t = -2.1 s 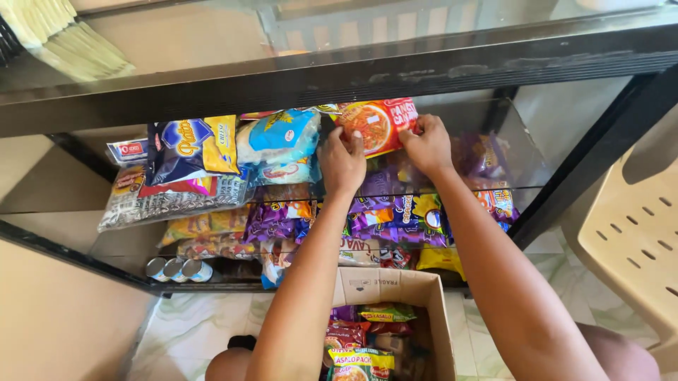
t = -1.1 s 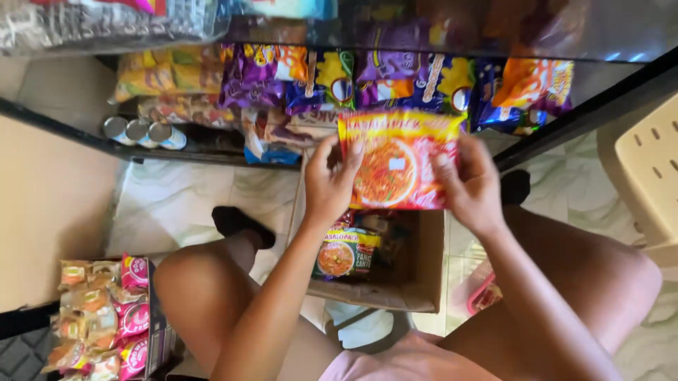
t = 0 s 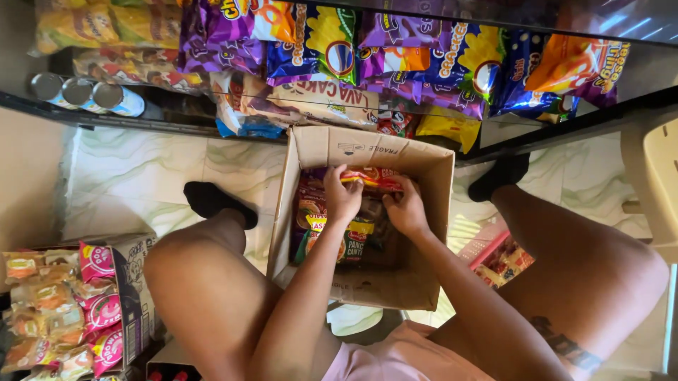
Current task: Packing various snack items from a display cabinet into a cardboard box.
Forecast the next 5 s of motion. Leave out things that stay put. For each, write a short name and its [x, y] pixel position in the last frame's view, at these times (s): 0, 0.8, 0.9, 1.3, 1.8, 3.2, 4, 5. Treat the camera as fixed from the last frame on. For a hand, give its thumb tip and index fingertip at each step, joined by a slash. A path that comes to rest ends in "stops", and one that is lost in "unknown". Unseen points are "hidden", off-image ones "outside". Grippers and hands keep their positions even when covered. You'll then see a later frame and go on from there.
red pancit canton noodle pack: outside outside outside outside outside [385, 204] [397, 184] [383, 191]
left hand: [360, 179]/[345, 165] [353, 163]/[349, 150] [362, 147]/[360, 135] outside outside [362, 198]/[352, 182] [382, 179]/[371, 165] [366, 184]/[366, 169]
right hand: [385, 196]/[391, 177] [392, 189]/[388, 170] [413, 166]/[409, 142] outside outside [407, 209]/[421, 193] [409, 194]/[417, 174] [393, 213]/[390, 179]

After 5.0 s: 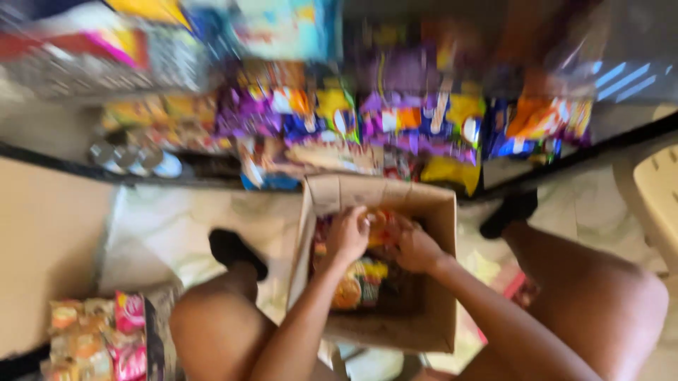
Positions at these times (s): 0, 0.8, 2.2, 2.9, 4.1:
red pancit canton noodle pack: [378, 226] [392, 229] stops
blue and white cracker bag: hidden outside [471, 40] [390, 225] [335, 225]
left hand: [363, 221]/[363, 207] [315, 11]/outside [376, 25]/outside [352, 218]/[340, 200] [343, 264]/[330, 232]
right hand: [390, 247]/[385, 217] outside [508, 68]/[530, 40] [429, 227]/[435, 205] [351, 218]/[341, 204]

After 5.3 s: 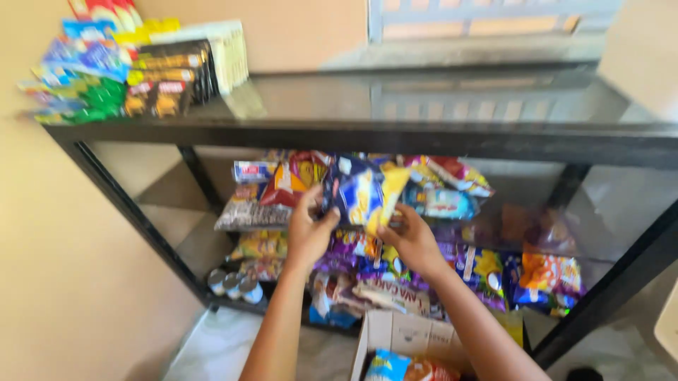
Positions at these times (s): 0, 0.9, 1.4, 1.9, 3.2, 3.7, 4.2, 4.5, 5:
navy and yellow Piattos bag: [363, 194] [443, 279] [420, 361] outside hidden hidden hidden hidden hidden
small light blue snack packet: [389, 216] [389, 216] [389, 216] [389, 216] [389, 216] [389, 216] [400, 248] [402, 254] [404, 286]
left hand: [337, 209]/[322, 187] [396, 269]/[390, 267] [390, 359]/[394, 340] outside outside/[434, 369] [376, 227]/[369, 206] [386, 236]/[371, 211] [384, 249]/[369, 223] [384, 293]/[372, 271]
right hand: [380, 230]/[391, 207] [471, 292]/[470, 276] [446, 366]/[449, 342] outside [433, 364]/[425, 349] [414, 240]/[423, 242] [429, 257]/[433, 252] [440, 270]/[442, 258] [445, 281]/[442, 281]

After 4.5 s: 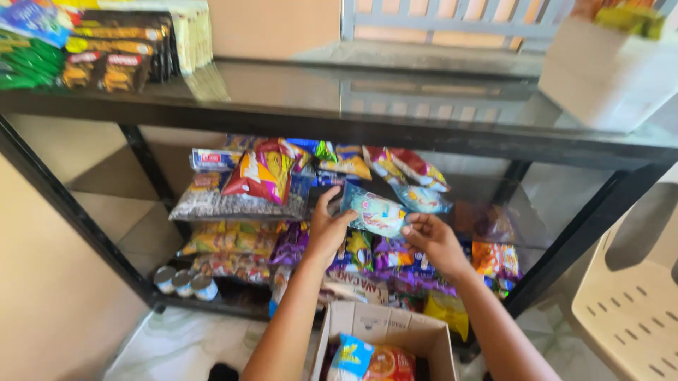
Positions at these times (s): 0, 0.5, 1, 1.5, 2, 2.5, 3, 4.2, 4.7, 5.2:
small light blue snack packet: [375, 212] [375, 241] [373, 378] [375, 369] [390, 349] hidden hidden hidden hidden hidden
small light blue snack packet: [421, 198] [421, 198] [421, 198] [421, 198] [421, 198] [417, 199] [423, 204] [373, 372] [367, 375] [367, 375]
left hand: [354, 212]/[339, 187] [352, 257]/[339, 236] [357, 373]/[348, 358] [360, 370]/[353, 341] [399, 218]/[395, 216] [402, 203]/[382, 185] [392, 200]/[388, 192] [348, 364]/[345, 351] [355, 342]/[354, 334] [242, 163]/[231, 156]
right hand: [406, 231]/[408, 221] [410, 243]/[407, 244] outside outside [453, 198]/[448, 194] [436, 200]/[455, 191] [439, 214]/[446, 208] outside/[393, 370] [378, 367]/[375, 359] [319, 194]/[314, 189]

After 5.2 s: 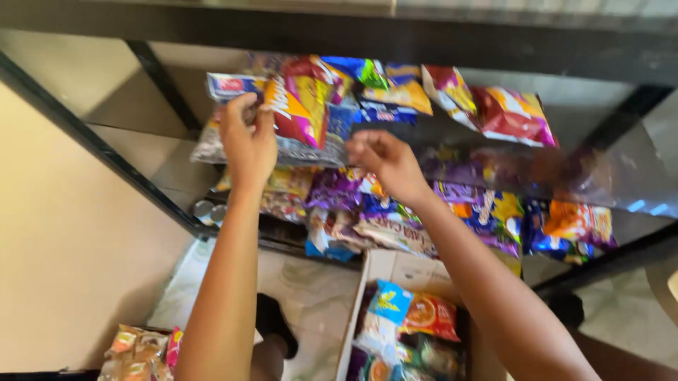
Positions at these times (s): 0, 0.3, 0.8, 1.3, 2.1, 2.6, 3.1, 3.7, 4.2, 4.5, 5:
maroon Nova chip bag: [297, 106] [302, 123] [340, 134] [425, 267] [422, 352] [416, 352] [436, 363] stops
maroon Nova chip bag: [514, 116] [514, 116] [514, 116] [514, 116] [514, 116] [514, 116] [514, 116] [503, 133] [504, 144] [514, 159] [475, 275]
left hand: [265, 106]/[252, 96] [290, 115]/[269, 106] [321, 131]/[314, 115] [398, 269]/[395, 259] [403, 354]/[397, 313] [395, 362]/[404, 339] [436, 256]/[439, 247] [476, 133]/[460, 135] [472, 144]/[461, 140] [468, 159]/[460, 154] [421, 262]/[418, 255]
right hand: [361, 147]/[355, 139] [322, 121]/[326, 128] [370, 134]/[364, 130] [460, 273]/[450, 263] [441, 352]/[455, 326] [426, 358]/[425, 340] [467, 262]/[465, 254] [540, 134]/[545, 136] [520, 161]/[526, 141] [541, 164]/[535, 169] [504, 287]/[505, 286]

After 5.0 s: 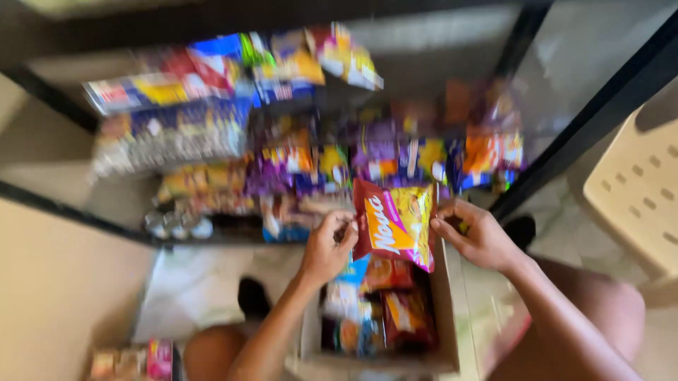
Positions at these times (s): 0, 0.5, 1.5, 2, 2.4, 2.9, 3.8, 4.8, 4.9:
maroon Nova chip bag: [395, 223] [380, 251] [394, 253] [421, 272] [421, 272] [421, 272] [421, 272] hidden hidden
maroon Nova chip bag: [344, 56] [344, 56] [344, 56] [344, 56] [344, 56] [349, 76] [361, 113] [388, 249] [388, 251]
left hand: [354, 223]/[351, 217] [359, 262]/[359, 250] [361, 280]/[344, 263] [367, 238]/[363, 223] [334, 77]/[317, 63] [343, 73]/[323, 68] [314, 123]/[311, 118] [361, 250]/[361, 243] [367, 251]/[365, 248]
right hand: [437, 226]/[439, 225] [405, 256]/[412, 256] [406, 284]/[400, 255] [387, 248]/[380, 230] [395, 75]/[397, 68] [388, 72]/[386, 72] [405, 110]/[408, 106] [413, 254]/[410, 238] [414, 258]/[409, 243]

